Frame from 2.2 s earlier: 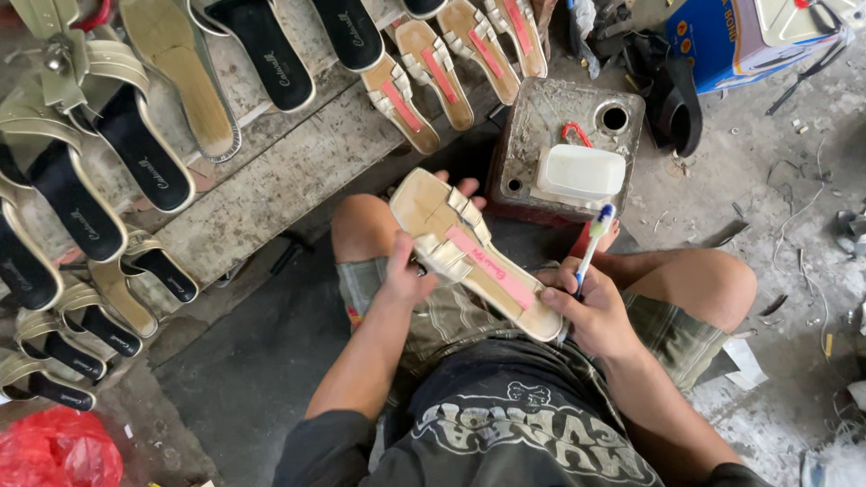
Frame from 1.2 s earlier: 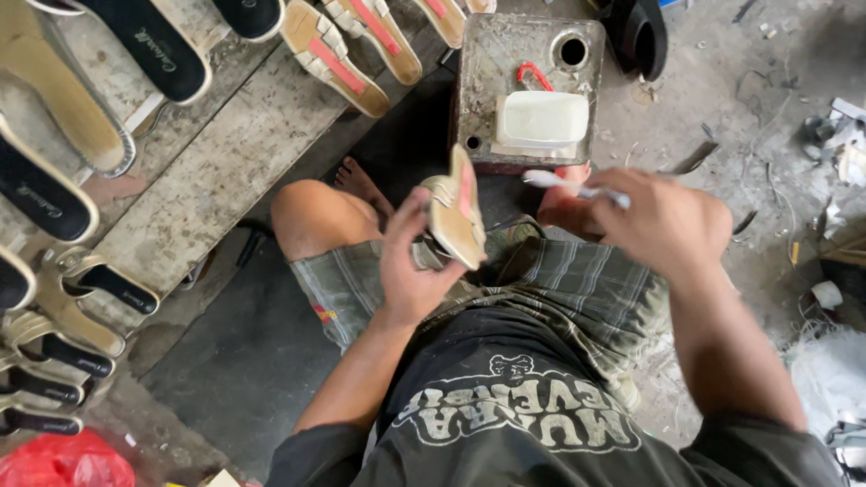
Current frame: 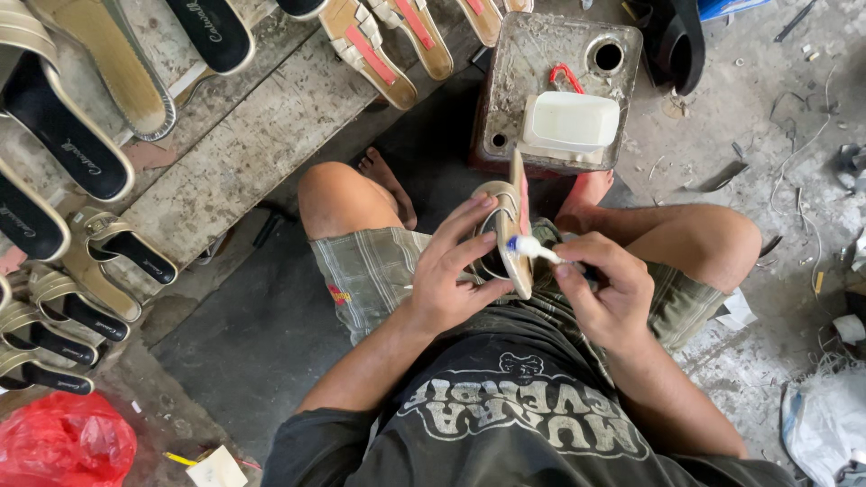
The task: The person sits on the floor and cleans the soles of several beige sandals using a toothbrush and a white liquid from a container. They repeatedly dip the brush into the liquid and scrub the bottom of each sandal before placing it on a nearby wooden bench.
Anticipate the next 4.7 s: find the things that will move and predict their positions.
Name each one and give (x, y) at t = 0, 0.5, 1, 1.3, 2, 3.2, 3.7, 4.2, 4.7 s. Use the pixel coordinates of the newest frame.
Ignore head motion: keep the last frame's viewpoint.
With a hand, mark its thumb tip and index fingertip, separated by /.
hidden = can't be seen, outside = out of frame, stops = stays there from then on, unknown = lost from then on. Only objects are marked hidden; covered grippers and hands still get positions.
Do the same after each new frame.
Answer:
white and blue toothbrush: (552, 256) (563, 262) (562, 276) (563, 271) (602, 192) (548, 239) (553, 235) (551, 270) (557, 274)
beige sandal with pink sole strip: (511, 227) (528, 268) (527, 263) (539, 285) (513, 275) (521, 280) (527, 285) (516, 280) (515, 270)
left hand: (522, 283)/(495, 231) (530, 325)/(509, 223) (524, 319)/(503, 208) (520, 326)/(508, 212) (451, 219)/(488, 200) (495, 268)/(487, 192) (500, 277)/(488, 201) (471, 251)/(465, 188) (474, 245)/(460, 183)
right hand: (560, 264)/(560, 252) (577, 266)/(577, 255) (569, 276)/(573, 266) (573, 269)/(577, 263) (612, 196)/(611, 188) (560, 241)/(564, 232) (573, 239)/(573, 225) (567, 264)/(565, 255) (575, 270)/(572, 262)

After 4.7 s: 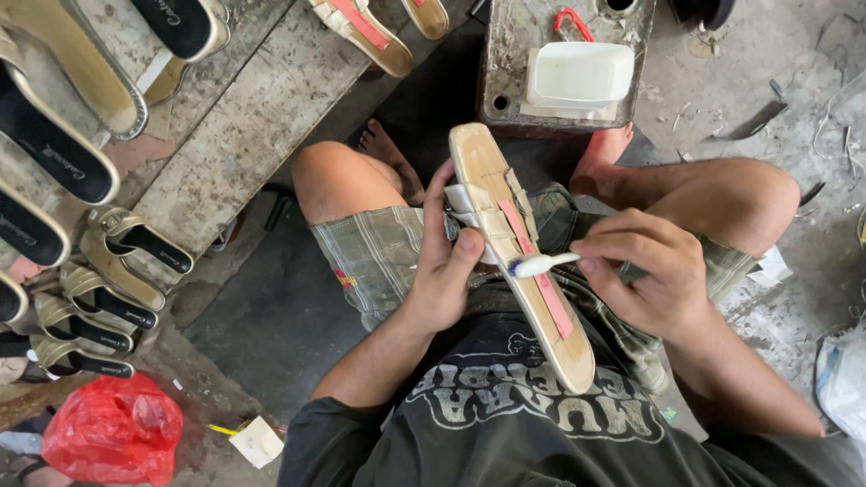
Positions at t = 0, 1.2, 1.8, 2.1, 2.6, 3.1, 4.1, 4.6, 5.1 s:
white and blue toothbrush: (566, 258) (622, 311) (615, 88) (606, 87) (545, 244) (541, 260) (571, 187) (584, 194) (570, 223)
beige sandal with pink sole strip: (520, 257) (535, 198) (478, 183) (470, 201) (490, 225) (491, 217) (537, 231) (536, 239) (518, 230)
left hand: (472, 235)/(458, 164) (466, 192)/(437, 128) (512, 229)/(458, 159) (502, 224)/(444, 173) (504, 221)/(469, 212) (498, 209)/(473, 205) (536, 293)/(526, 189) (528, 301)/(521, 184) (510, 288)/(498, 169)
right hand: (586, 253)/(582, 245) (581, 246)/(616, 241) (617, 96)/(608, 83) (618, 85)/(613, 76) (558, 254)/(548, 240) (555, 266)/(542, 253) (579, 199)/(580, 182) (590, 198)/(593, 189) (577, 222)/(581, 213)

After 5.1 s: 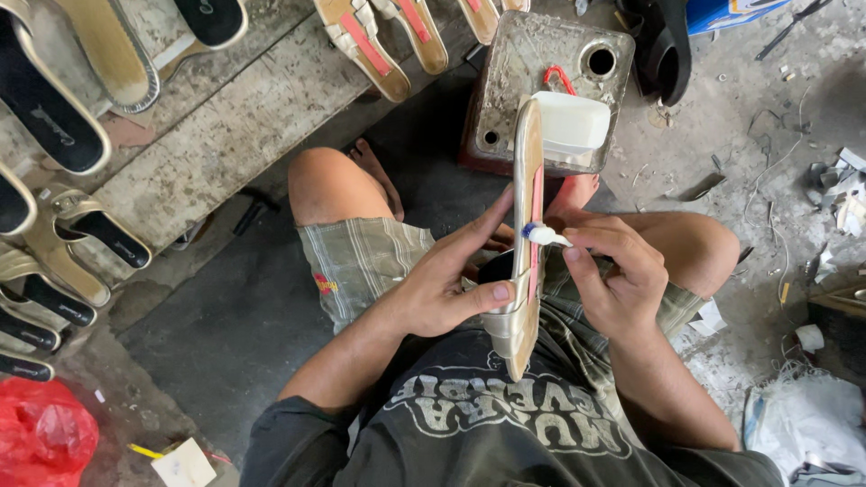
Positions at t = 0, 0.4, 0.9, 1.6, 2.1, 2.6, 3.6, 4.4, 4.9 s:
white and blue toothbrush: (564, 242) (559, 263) (571, 190) (555, 216) (546, 231) (524, 266) (524, 285) (542, 220) (558, 147)
beige sandal with pink sole strip: (524, 241) (521, 232) (509, 250) (471, 210) (479, 206) (486, 208) (489, 207) (492, 225) (484, 250)
left hand: (514, 294)/(508, 185) (503, 283)/(505, 181) (479, 269)/(502, 196) (440, 204)/(465, 185) (457, 215)/(467, 179) (466, 226)/(473, 181) (463, 215)/(477, 180) (462, 211)/(496, 194) (481, 235)/(475, 195)
right hand: (570, 242)/(576, 233) (564, 262)/(569, 256) (585, 198)/(584, 193) (586, 128)/(584, 122) (556, 243)/(553, 226) (534, 265)/(534, 256) (542, 282)/(537, 273) (558, 229)/(558, 216) (552, 203)/(519, 193)

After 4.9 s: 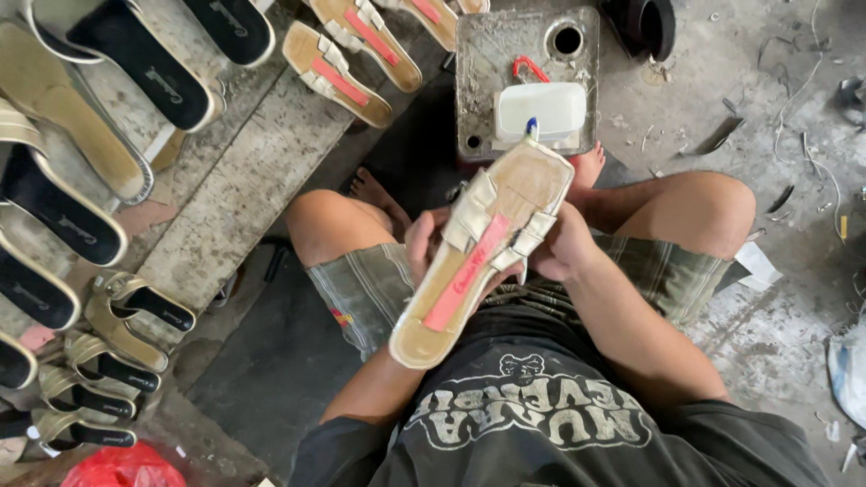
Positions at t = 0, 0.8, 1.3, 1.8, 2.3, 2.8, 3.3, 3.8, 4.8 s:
white and blue toothbrush: (532, 139) (562, 118) (599, 203) (575, 204) (565, 203) (558, 198) (559, 220) (492, 278) hidden
beige sandal with pink sole strip: (480, 254) (410, 170) (309, 132) (310, 132) (328, 121) stops
beige sandal with pink sole strip: (146, 300) (146, 300) (146, 300) (146, 300) (146, 300) (169, 307) (179, 319) (382, 292) (530, 253)
left hand: (460, 246)/(453, 206) (407, 193)/(385, 138) (319, 154)/(288, 129) (323, 149)/(294, 129) (314, 164)/(296, 155) (217, 312)/(196, 323) (220, 322)/(213, 342) (374, 380)/(384, 353) (509, 279)/(449, 211)
right hand: (538, 195)/(505, 191) (543, 115)/(530, 126) (575, 214)/(575, 220) (553, 215)/(560, 224) (544, 215)/(555, 228) (533, 230)/(551, 239) (532, 248)/(553, 251) (477, 320)/(482, 300) (621, 118)/(605, 105)

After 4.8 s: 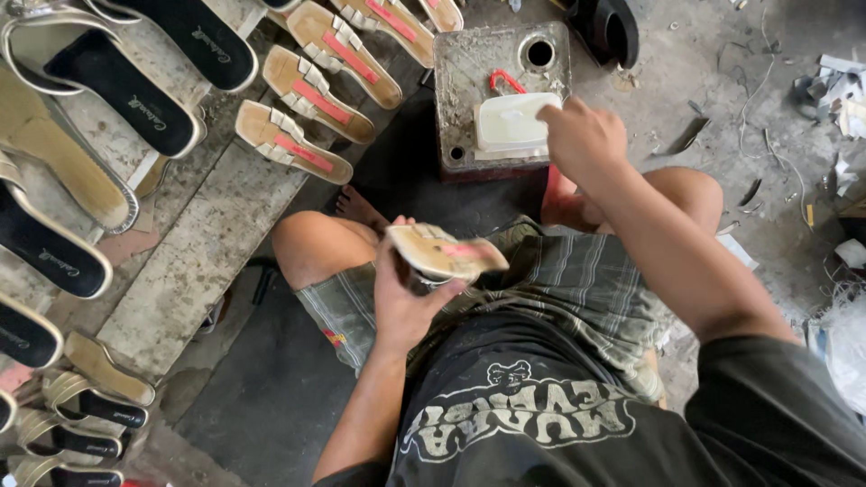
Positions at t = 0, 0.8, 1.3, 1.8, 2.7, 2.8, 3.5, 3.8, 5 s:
white and blue toothbrush: hidden (495, 248) (493, 250) (501, 266) (508, 253) (511, 260) (517, 264) (529, 273) (511, 242)
beige sandal with pink sole strip: (444, 254) (426, 216) (424, 217) (432, 227) (449, 260) (443, 259) (452, 291) (452, 293) (457, 273)
left hand: (460, 284)/(399, 224) (471, 265)/(431, 246) (474, 264)/(438, 253) (479, 273)/(433, 246) (499, 318)/(449, 217) (495, 313)/(442, 215) (480, 323)/(446, 213) (465, 317)/(447, 214) (431, 264)/(425, 208)
right hand: (556, 128)/(541, 117) (514, 259)/(504, 245) (508, 257)/(502, 246) (511, 270)/(505, 261) (520, 255)/(516, 245) (522, 262)/(518, 253) (530, 258)/(526, 251) (545, 269)/(538, 263) (528, 244)/(515, 236)

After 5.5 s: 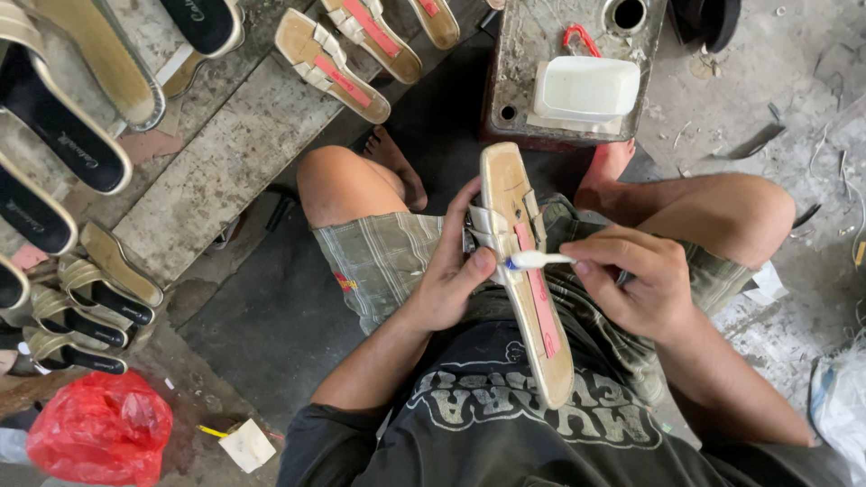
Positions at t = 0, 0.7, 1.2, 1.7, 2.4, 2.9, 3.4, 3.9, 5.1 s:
white and blue toothbrush: (560, 258) (557, 245) (561, 250) (564, 260) (622, 320) (677, 215) (635, 202) (605, 192) (547, 276)
beige sandal with pink sole strip: (524, 273) (526, 269) (524, 267) (512, 254) (505, 230) (556, 191) (485, 203) (486, 228) (488, 216)
left hand: (487, 255)/(480, 181) (486, 250)/(470, 178) (488, 250)/(469, 180) (475, 234)/(449, 170) (442, 192)/(444, 160) (532, 223)/(501, 156) (507, 245)/(471, 187) (502, 228)/(468, 206) (494, 219)/(469, 188)
right hand: (580, 256)/(569, 245) (581, 244)/(574, 235) (586, 248)/(579, 238) (589, 261)/(581, 249) (574, 346)/(597, 287) (613, 212)/(631, 204) (603, 89)/(600, 81) (620, 203)/(617, 186) (554, 281)/(551, 268)

